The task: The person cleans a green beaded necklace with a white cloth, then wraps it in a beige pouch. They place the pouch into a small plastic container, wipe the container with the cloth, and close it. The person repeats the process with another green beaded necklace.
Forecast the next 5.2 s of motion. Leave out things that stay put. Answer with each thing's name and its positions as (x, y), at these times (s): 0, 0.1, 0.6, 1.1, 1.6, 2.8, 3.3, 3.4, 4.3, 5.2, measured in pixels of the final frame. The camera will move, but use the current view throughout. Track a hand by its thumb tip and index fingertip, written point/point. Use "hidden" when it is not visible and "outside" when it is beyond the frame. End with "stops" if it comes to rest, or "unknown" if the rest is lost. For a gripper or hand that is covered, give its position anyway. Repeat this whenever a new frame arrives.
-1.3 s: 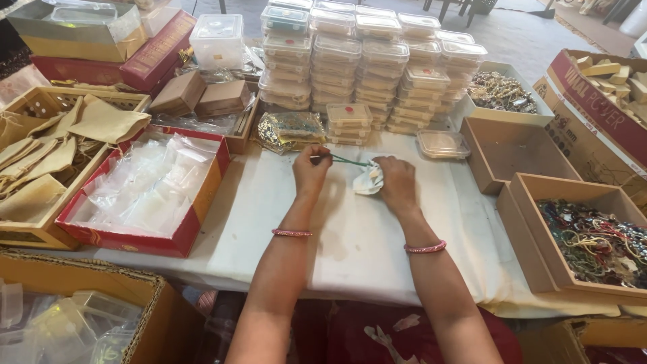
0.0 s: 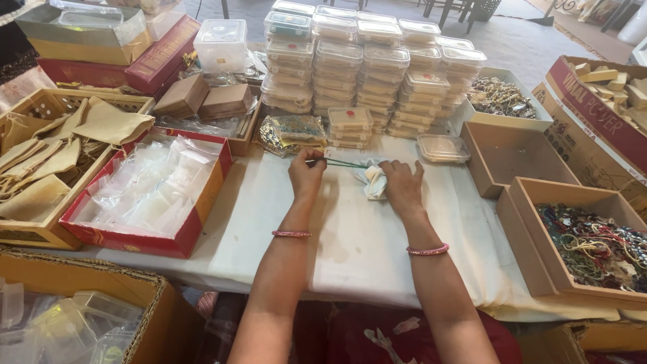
green beaded necklace: (346, 164) (347, 165) (346, 163) (345, 162) (349, 180) (345, 181) (345, 183) (343, 184) (358, 182) (369, 183)
white cloth: (374, 180) (381, 178) (355, 189) (379, 170) (378, 160) (365, 171) (368, 171) (367, 178) (404, 171) (422, 166)
left hand: (324, 159)/(322, 156) (322, 160)/(320, 157) (348, 173)/(349, 165) (325, 157)/(323, 155) (327, 179)/(327, 173) (325, 177)/(324, 175) (324, 176)/(323, 173) (324, 177)/(321, 173) (318, 175)/(315, 171) (332, 181)/(328, 175)
right hand: (385, 178)/(379, 166) (391, 176)/(387, 164) (357, 193)/(355, 159) (384, 179)/(377, 165) (387, 169)/(381, 142) (378, 183)/(369, 178) (386, 180)/(377, 175) (364, 187)/(368, 184) (389, 189)/(389, 180) (418, 168)/(416, 169)

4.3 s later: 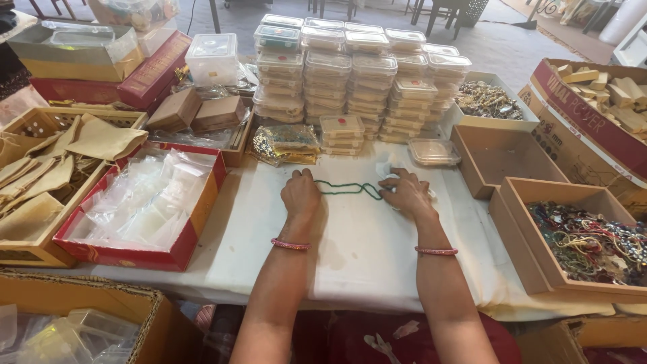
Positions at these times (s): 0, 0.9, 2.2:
white cloth: (394, 176) (412, 170) (366, 167)
left hand: (310, 184)/(307, 179) (324, 188)/(320, 183) (322, 185)/(316, 182)
right hand: (381, 194)/(380, 186) (408, 172)/(407, 174) (366, 188)/(371, 176)

